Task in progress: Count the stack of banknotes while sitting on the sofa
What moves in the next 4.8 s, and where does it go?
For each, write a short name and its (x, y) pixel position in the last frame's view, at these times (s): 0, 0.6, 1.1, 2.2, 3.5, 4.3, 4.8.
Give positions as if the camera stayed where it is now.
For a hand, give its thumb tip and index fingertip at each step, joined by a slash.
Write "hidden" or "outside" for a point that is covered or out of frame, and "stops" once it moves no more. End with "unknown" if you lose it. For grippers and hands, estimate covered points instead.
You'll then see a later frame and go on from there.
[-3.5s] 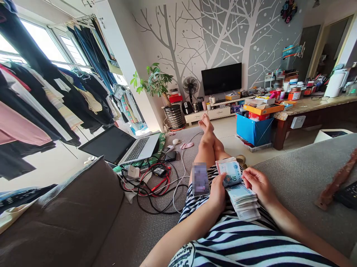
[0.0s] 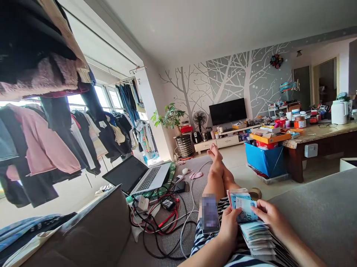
left hand: (242, 209)/(245, 205) (241, 207)/(244, 208) (245, 208)/(247, 211) (239, 201)/(241, 201) (238, 206)/(241, 210) (243, 209)/(243, 208) (238, 204)/(242, 209)

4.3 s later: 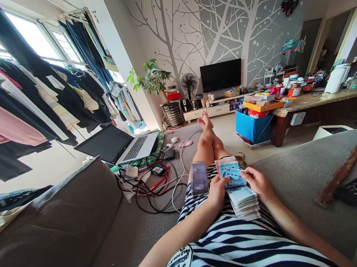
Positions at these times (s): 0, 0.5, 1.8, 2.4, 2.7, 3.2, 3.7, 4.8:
left hand: (232, 177)/(231, 176) (227, 173)/(230, 177) (227, 173)/(230, 177) (231, 177)/(232, 175) (229, 175)/(232, 174) stops

